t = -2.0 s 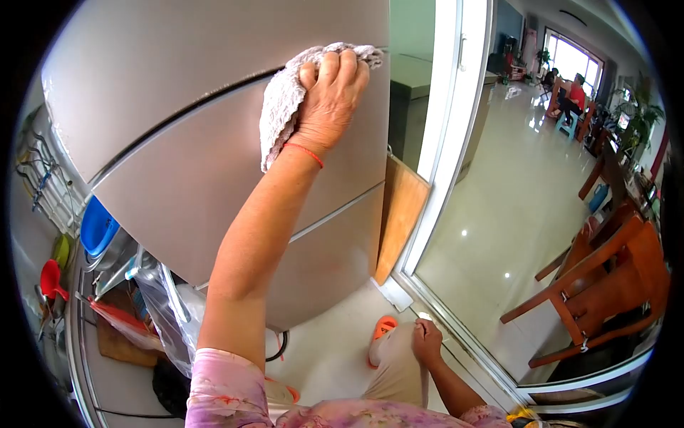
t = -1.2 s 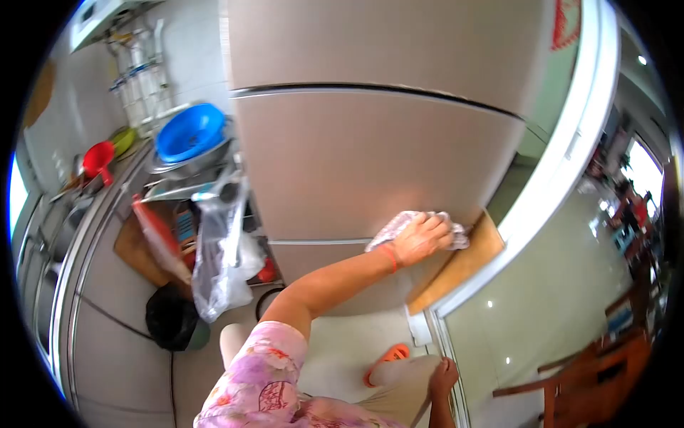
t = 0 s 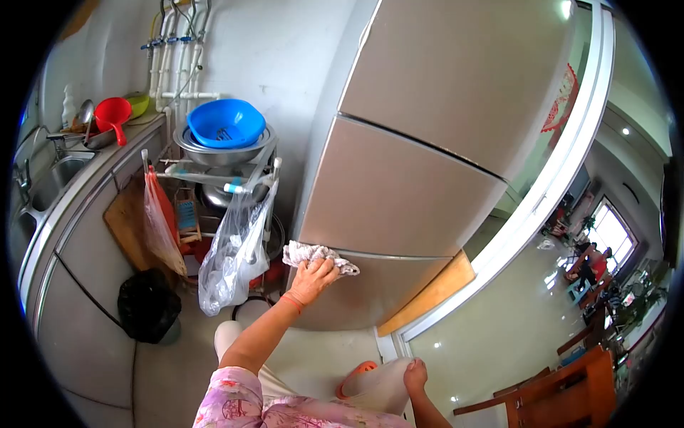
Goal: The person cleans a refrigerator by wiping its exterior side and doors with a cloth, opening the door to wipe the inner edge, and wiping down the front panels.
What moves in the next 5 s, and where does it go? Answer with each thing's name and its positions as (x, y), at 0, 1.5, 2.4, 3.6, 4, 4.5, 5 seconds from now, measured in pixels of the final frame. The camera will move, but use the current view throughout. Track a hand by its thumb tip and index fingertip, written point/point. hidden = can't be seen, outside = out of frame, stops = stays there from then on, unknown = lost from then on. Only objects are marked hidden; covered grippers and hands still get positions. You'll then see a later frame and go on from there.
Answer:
pale pink cleaning cloth: (318, 257) (284, 243) (348, 331) (280, 251) (284, 257) (293, 141) (304, 196)
left hand: (328, 279)/(335, 269) (286, 261)/(275, 247) (343, 346)/(345, 325) (284, 267)/(270, 244) (286, 276)/(276, 255) (289, 169)/(276, 139) (301, 217)/(298, 192)

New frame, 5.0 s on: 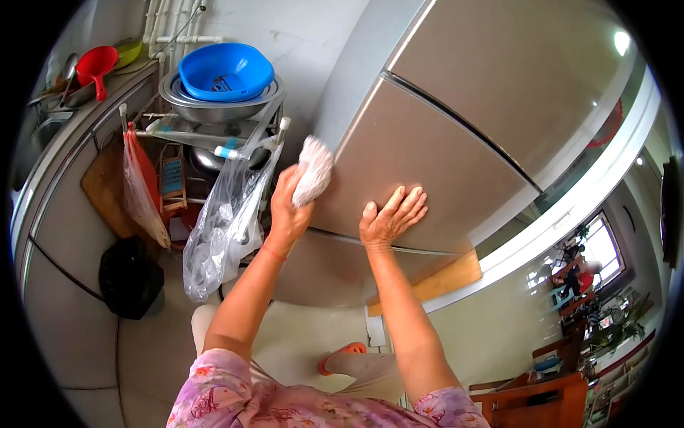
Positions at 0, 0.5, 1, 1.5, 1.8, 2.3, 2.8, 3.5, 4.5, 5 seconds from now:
pale pink cleaning cloth: (313, 170) (314, 101) (301, 198) (277, 249) (272, 294) (286, 294) (276, 301) (300, 282) (311, 260) (318, 246)
left hand: (306, 197)/(306, 166) (311, 137)/(297, 98) (297, 221)/(293, 195) (278, 273)/(270, 252) (271, 307)/(263, 293) (285, 298)/(277, 289) (271, 301)/(260, 288) (295, 284)/(281, 263) unknown

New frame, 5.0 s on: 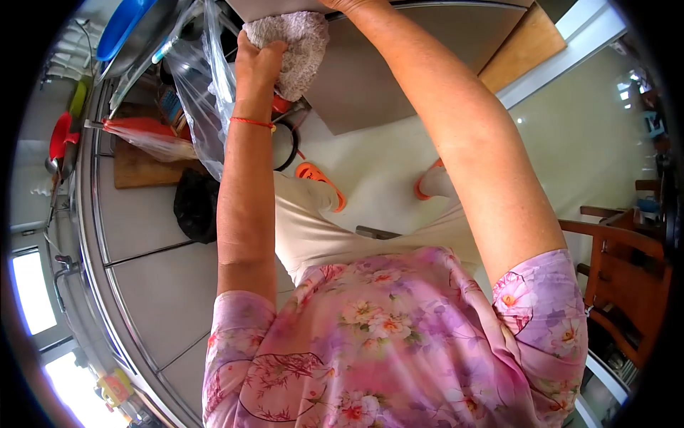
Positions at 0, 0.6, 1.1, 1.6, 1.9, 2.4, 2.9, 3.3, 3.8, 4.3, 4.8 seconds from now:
pale pink cleaning cloth: (293, 49) (324, 105) (333, 111) (438, 9) outside outside hidden hidden hidden hidden hidden
left hand: (279, 42)/(265, 25) (319, 113)/(309, 96) (328, 106)/(330, 92) (309, 107)/(262, 72) (254, 106)/(227, 89) outside outside outside outside stops
right hand: outside outside (340, 149)/(349, 89) (456, 10)/(480, 2) unknown

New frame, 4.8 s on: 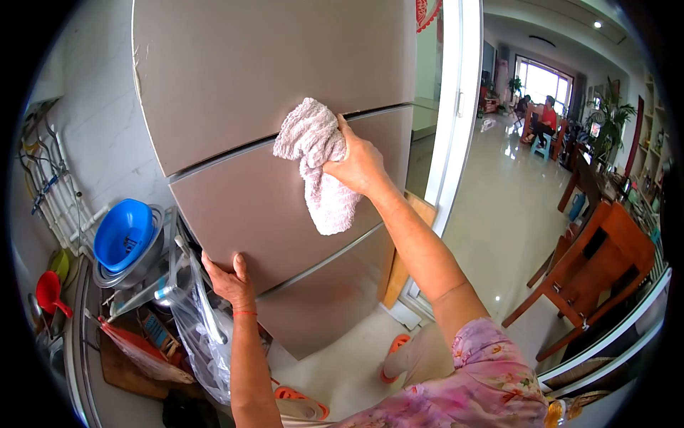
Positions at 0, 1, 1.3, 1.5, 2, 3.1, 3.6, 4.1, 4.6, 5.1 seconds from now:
pale pink cleaning cloth: (318, 163) (394, 132) (339, 127) (272, 158) (209, 219) (374, 253) (385, 342) (372, 336) (374, 332) (376, 330)
left hand: (239, 254)/(202, 251) (239, 254)/(202, 251) (240, 253)/(200, 251) (240, 253)/(200, 252) (240, 255)/(206, 253) (252, 247)/(216, 238) (336, 113)/(333, 116) (342, 108)/(337, 101) (340, 107)/(337, 102) (331, 105)/(330, 100)
right hand: (326, 165)/(343, 116) (386, 131)/(408, 116) (329, 153)/(350, 120) (272, 192)/(279, 150) (218, 236)/(199, 227) (373, 250)/(375, 230) (379, 340)/(365, 327) (373, 334)/(358, 324) (375, 330)/(361, 320) unknown

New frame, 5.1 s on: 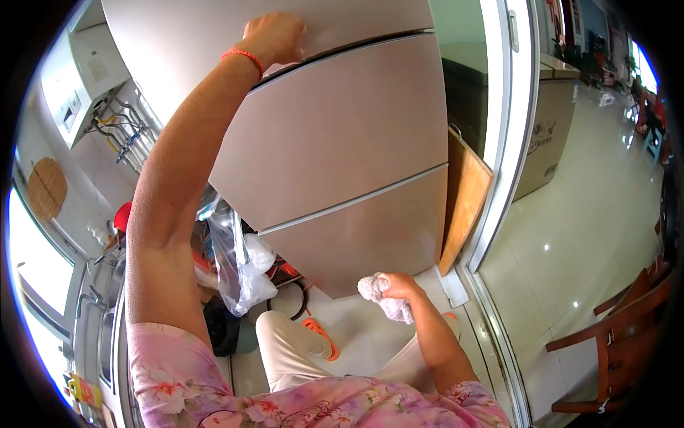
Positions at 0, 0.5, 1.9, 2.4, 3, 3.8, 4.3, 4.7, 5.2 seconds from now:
pale pink cleaning cloth: (385, 295) (388, 294) (275, 141) (240, 166) (446, 158) (300, 142) (305, 146) (304, 154) (296, 157)
middle refrigerator door: (340, 135) (340, 135) (340, 135) (340, 135) (340, 135) (340, 135) (330, 145) (330, 141) (317, 146)
left hand: (287, 51)/(287, 47) (277, 78)/(285, 71) (215, 183)/(226, 181) (224, 183)/(230, 184) (217, 184)/(229, 187) (218, 183)/(229, 189) (218, 189)/(227, 201) (215, 193)/(227, 199) (214, 191)/(227, 195)

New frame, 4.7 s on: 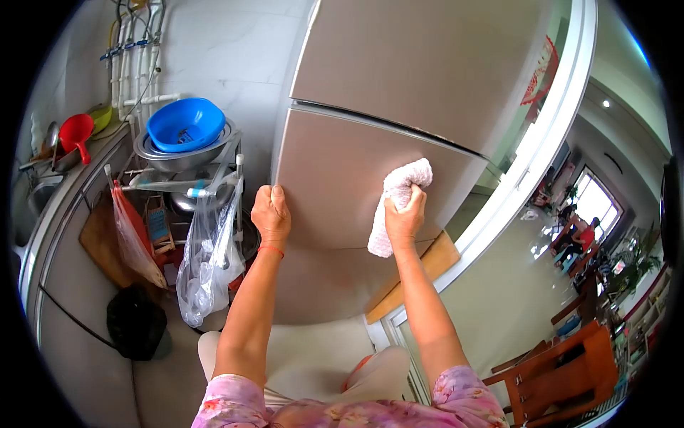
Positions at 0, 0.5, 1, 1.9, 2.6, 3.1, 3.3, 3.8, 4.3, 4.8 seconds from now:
pale pink cleaning cloth: (398, 201) (386, 198) (281, 133) (453, 207) (370, 283) (347, 335) (348, 333) (339, 347) (320, 131) (319, 205)
left hand: (278, 185)/(274, 196) (270, 181)/(274, 191) (270, 183)/(275, 191) (268, 182)/(270, 190) (287, 262)/(284, 261) (347, 336)/(347, 327) (350, 339)/(344, 326) (345, 351)/(341, 333) (309, 149)/(316, 114) (318, 215)/(337, 203)
right hand: (389, 197)/(411, 184) (383, 191)/(403, 179) (288, 148)/(282, 132) (462, 199)/(473, 199) (373, 275)/(383, 267) (358, 330)/(350, 326) (361, 331)/(369, 323) (351, 344)/(345, 335) (397, 353)/(409, 343) (397, 354)/(411, 348)

